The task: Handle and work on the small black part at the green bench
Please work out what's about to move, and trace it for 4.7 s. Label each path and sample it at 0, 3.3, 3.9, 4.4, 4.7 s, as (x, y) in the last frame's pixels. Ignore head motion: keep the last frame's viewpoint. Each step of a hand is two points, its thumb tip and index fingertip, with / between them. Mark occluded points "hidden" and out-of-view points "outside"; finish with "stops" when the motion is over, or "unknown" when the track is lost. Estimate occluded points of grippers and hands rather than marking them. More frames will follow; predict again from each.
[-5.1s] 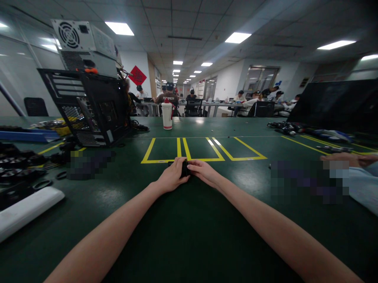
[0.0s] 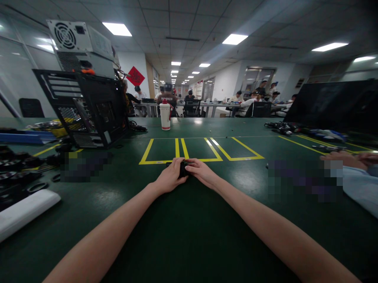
small black part: (182, 168) (135, 197) (182, 169) stops
left hand: (187, 177)/(186, 160) (145, 203)/(147, 188) (186, 173)/(186, 162) (190, 177)/(188, 158) (188, 176)/(188, 159)
right hand: (187, 168)/(186, 161) (184, 170)/(184, 169) (186, 165)/(184, 163) (188, 171)/(188, 163) (188, 168)/(187, 163)

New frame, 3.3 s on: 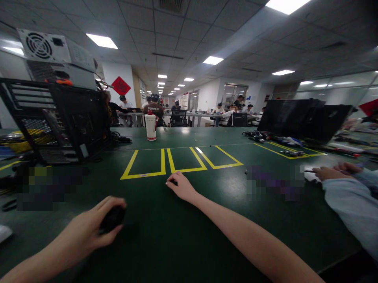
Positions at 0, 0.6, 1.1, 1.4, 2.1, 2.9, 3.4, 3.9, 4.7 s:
small black part: (112, 219) (166, 181) stops
left hand: (124, 223)/(127, 205) (171, 185)/(170, 173) (174, 189)/(173, 170) (173, 188)/(172, 170) (173, 188)/(173, 171) (173, 187)/(173, 169) (172, 184)/(171, 167) (172, 186)/(172, 170) (173, 187)/(173, 169)
right hand: (169, 182)/(169, 181) (170, 177)/(169, 174) (172, 183)/(172, 174) (172, 180)/(172, 174) (173, 180)/(172, 175) (172, 177)/(171, 171) (170, 176)/(169, 171) (170, 181)/(170, 173) (172, 175)/(171, 172)

